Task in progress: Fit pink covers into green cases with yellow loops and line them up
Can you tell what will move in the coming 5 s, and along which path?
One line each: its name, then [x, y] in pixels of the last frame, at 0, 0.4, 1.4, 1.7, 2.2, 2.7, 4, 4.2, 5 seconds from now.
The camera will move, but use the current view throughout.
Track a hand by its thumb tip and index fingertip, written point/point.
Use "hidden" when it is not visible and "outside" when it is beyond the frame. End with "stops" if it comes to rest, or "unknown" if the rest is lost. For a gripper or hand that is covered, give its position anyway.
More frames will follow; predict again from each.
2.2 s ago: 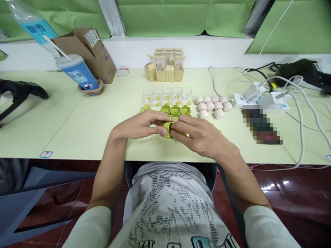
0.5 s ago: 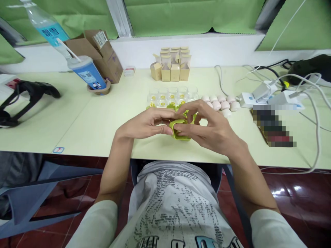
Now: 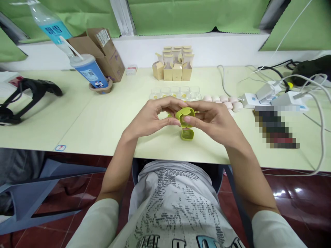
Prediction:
green plastic case: [185, 117] [187, 112] [179, 105] [164, 102] [161, 108] stops
left hand: [187, 126]/[187, 109] [184, 116]/[181, 108] [144, 100]/[147, 99] [152, 121]/[153, 105] [152, 120]/[154, 109] [151, 119]/[153, 109] [149, 117]/[149, 105] [146, 117]/[149, 104] [185, 142]/[190, 129]
right hand: [181, 121]/[177, 108] [186, 114]/[184, 104] [178, 106]/[176, 99] [168, 105]/[163, 101] [167, 107]/[162, 107] [165, 109]/[163, 109] [216, 125]/[210, 124] [217, 125]/[211, 124] [197, 120]/[194, 121]

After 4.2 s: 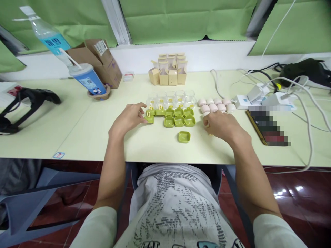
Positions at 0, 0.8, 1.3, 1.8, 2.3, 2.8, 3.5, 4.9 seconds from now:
green plastic case: [184, 137] [185, 138] [177, 122] [177, 122] [176, 125] [178, 123] [183, 120] [181, 121]
small yellow loop: hidden [190, 124] [180, 124] hidden hidden hidden [182, 120] [174, 112]
left hand: [145, 121]/[147, 109] [183, 144]/[187, 131] [177, 130]/[181, 116] [174, 126]/[182, 99] [179, 125]/[185, 101] [183, 122]/[186, 107] [183, 126]/[181, 99] [182, 108]/[172, 114]
right hand: [213, 126]/[207, 126] [192, 123]/[190, 124] [185, 126]/[182, 131] [185, 123]/[182, 129] [180, 124]/[179, 132] [184, 127]/[180, 134] [184, 118]/[183, 105] [174, 126]/[181, 117]

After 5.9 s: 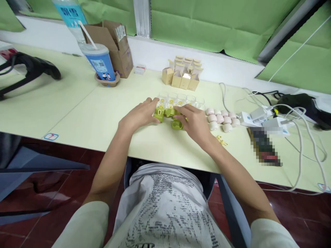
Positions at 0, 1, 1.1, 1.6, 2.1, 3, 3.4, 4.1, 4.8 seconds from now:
green plastic case: [179, 118] [167, 119] stops
green plastic case: hidden hidden hidden [179, 116] [180, 116] [163, 131] [163, 131] [187, 116] [195, 133]
green plastic case: [177, 125] [177, 125] [177, 125] [177, 125] [177, 125] [172, 138] stops
small yellow loop: hidden hidden hidden hidden hidden hidden [217, 140] [216, 127] [193, 131]
left hand: [157, 121]/[159, 103] [158, 121]/[162, 108] [158, 122]/[162, 109] [159, 121]/[162, 108] [159, 121]/[161, 102] [168, 119]/[169, 116] [158, 135]/[166, 127] [186, 123]/[195, 110] [190, 143]/[204, 117]
right hand: [178, 115]/[172, 109] [169, 121]/[166, 120] [171, 121]/[167, 120] [178, 114]/[174, 115] [182, 118]/[175, 111] [205, 124]/[201, 126] [220, 143]/[216, 139] [216, 127]/[216, 126] [200, 133]/[195, 138]

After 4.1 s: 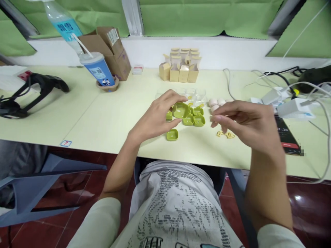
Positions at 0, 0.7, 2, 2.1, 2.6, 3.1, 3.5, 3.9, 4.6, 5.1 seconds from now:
green plastic case: [180, 110] [189, 127] [187, 125] [189, 124] [190, 127] [195, 119] [193, 117] [184, 100] [183, 99] [178, 108]
small yellow loop: [212, 118] [186, 126] [184, 125] [186, 125] [187, 119] [188, 112] [189, 107] hidden hidden hidden
left hand: [182, 118]/[190, 103] [186, 138]/[199, 110] [186, 134]/[192, 108] [187, 136]/[193, 107] [190, 140]/[198, 112] [201, 111]/[188, 116] [199, 107]/[186, 113] [156, 106]/[154, 99] [158, 119]/[155, 102] [161, 118]/[159, 105]
right hand: [212, 118]/[213, 117] [196, 127]/[190, 132] [197, 123]/[197, 112] [188, 132]/[190, 114] [183, 133]/[186, 120] [187, 120]/[194, 113] [187, 121]/[195, 114] [187, 105]/[187, 99] [184, 103]/[181, 93] [184, 109]/[178, 111]

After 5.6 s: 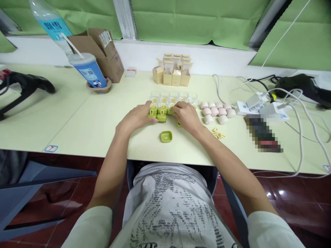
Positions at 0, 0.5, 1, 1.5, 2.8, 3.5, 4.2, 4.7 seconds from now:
green plastic case: [166, 136] [166, 136] [166, 136] [166, 136] [184, 126] [183, 124] [181, 127] [179, 127]
small yellow loop: hidden hidden hidden [212, 133] hidden hidden [182, 126] [181, 128]
left hand: [156, 121]/[153, 107] [154, 121]/[152, 106] [154, 121]/[152, 104] [164, 147]/[166, 134] [182, 131]/[189, 110] [186, 126]/[188, 115] [181, 128]/[187, 114] [182, 129]/[186, 114]
right hand: [176, 112]/[170, 112] [175, 114]/[164, 108] [178, 111]/[167, 106] [216, 135]/[209, 134] [186, 124]/[187, 125] [187, 122]/[184, 117] [189, 129]/[186, 136] [186, 130]/[182, 133]

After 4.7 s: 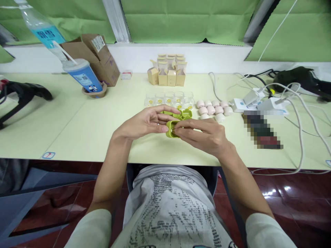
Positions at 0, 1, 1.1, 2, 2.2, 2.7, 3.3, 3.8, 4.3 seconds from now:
green plastic case: [172, 129] [171, 130] [173, 124] [183, 119] [182, 120] [176, 122] [172, 111] [167, 118] [167, 119]
small yellow loop: [174, 130] [175, 125] [175, 124] [172, 113] [172, 113] [172, 113] [169, 113] stops
left hand: [174, 131]/[180, 115] [172, 132]/[179, 117] [173, 129]/[176, 111] [174, 113]/[173, 103] [182, 118]/[176, 114] [179, 110]/[168, 114] [147, 110]/[144, 98] [149, 123]/[146, 112] [149, 123]/[144, 109]
right hand: [179, 132]/[175, 135] [176, 135]/[171, 139] [180, 127]/[178, 126] [178, 118]/[183, 114] [178, 121]/[183, 114] [170, 122]/[176, 116] [173, 117]/[172, 110] [171, 121]/[168, 122] [185, 113]/[180, 113]

